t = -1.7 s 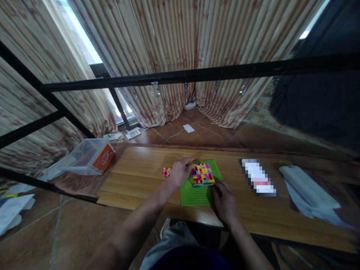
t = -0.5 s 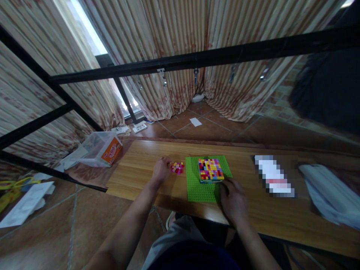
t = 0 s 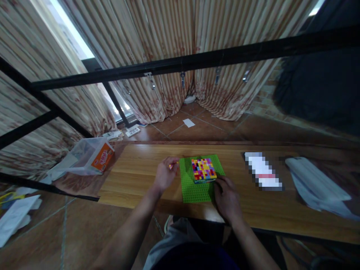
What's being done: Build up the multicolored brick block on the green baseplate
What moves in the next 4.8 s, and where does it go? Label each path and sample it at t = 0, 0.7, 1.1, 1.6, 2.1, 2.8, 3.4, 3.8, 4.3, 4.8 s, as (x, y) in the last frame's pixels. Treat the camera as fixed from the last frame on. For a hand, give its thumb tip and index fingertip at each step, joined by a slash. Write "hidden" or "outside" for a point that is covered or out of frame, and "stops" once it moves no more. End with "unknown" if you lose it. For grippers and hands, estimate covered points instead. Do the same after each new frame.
bunch of small loose bricks: (172, 167) (172, 167) (172, 167) (172, 167) (172, 167) (172, 167) (172, 167) (168, 171) (167, 174) (166, 177)
left hand: (175, 165)/(179, 162) (195, 161)/(199, 162) (195, 161)/(198, 161) (193, 161)/(199, 158) (192, 158)/(195, 154) (194, 159)/(196, 158) (153, 168)/(153, 164) (180, 175)/(175, 162) (178, 175)/(182, 174) (171, 184)/(173, 170)
right hand: (215, 184)/(212, 181) (215, 184)/(212, 181) (216, 184)/(212, 181) (216, 185)/(212, 181) (216, 185)/(212, 181) (215, 185)/(213, 181) (216, 186)/(216, 182) (217, 189)/(218, 185) (219, 185)/(220, 183) (183, 181)/(179, 178)

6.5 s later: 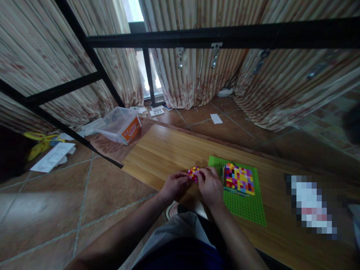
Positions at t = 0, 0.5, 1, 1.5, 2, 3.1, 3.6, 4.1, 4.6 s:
left hand: (190, 178)/(190, 178) (191, 180)/(192, 180) (193, 176)/(192, 185) (196, 190)/(199, 194) (189, 181)/(190, 187) (192, 174)/(193, 183) (195, 187)/(191, 197) (192, 188)/(191, 192) (186, 181)/(187, 183)
right hand: (200, 172)/(198, 172) (199, 175)/(195, 170) (194, 179)/(191, 174) (194, 186)/(190, 183) (191, 187)/(185, 183) (196, 177)/(192, 177) (196, 190)/(192, 191) (194, 190)/(188, 186) (197, 167)/(192, 168)

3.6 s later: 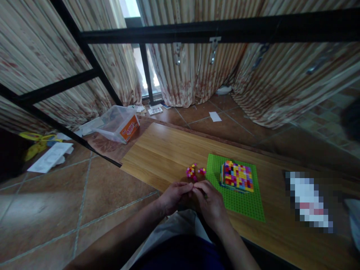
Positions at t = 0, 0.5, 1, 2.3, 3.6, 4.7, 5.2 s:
left hand: (195, 184)/(191, 195) (191, 186)/(190, 190) (185, 179)/(187, 181) unknown
right hand: (195, 188)/(191, 189) (193, 187)/(187, 184) (196, 165)/(191, 166) (188, 200)/(182, 191) (192, 173)/(190, 173) (200, 195)/(195, 195) (197, 192)/(193, 187)

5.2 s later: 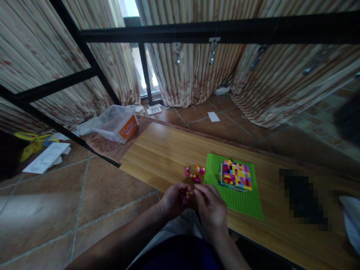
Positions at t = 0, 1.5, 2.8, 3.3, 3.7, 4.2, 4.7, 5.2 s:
bunch of small loose bricks: (195, 173) (195, 173) (181, 186) (179, 186) (178, 187) (178, 188) (178, 189) (174, 188)
left hand: (189, 187)/(188, 191) (184, 180)/(186, 183) (187, 178)/(189, 180) (184, 180)/(184, 181) (183, 180)/(184, 182) (183, 177)/(186, 181) (185, 181)/(186, 181) (181, 179)/(182, 181)
right hand: (196, 191)/(192, 185) (199, 172)/(197, 168) (200, 175)/(196, 175) (198, 169)/(194, 165) (194, 170)/(188, 168) (195, 168)/(190, 169) (191, 176)/(186, 176) (191, 176)/(188, 178)

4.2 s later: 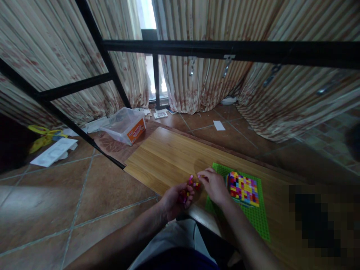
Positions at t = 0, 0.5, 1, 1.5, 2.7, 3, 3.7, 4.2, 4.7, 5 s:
bunch of small loose bricks: (185, 197) (184, 197) (180, 196) (181, 191) (183, 189) (190, 190) (194, 174) (196, 173) stops
left hand: (188, 185)/(191, 189) (189, 190)/(191, 189) (185, 187)/(187, 189) (186, 184)/(192, 180) (185, 179)/(188, 178) (195, 180)/(197, 180) (202, 165)/(201, 171) (208, 163)/(203, 171) stops
right hand: (200, 176)/(196, 177) (196, 185)/(191, 185) (196, 185)/(193, 186) (182, 191)/(179, 188) (193, 184)/(188, 182) (201, 189)/(193, 183) (267, 206)/(261, 197) (287, 210)/(273, 203) (293, 218)/(283, 214) (293, 219)/(286, 214)

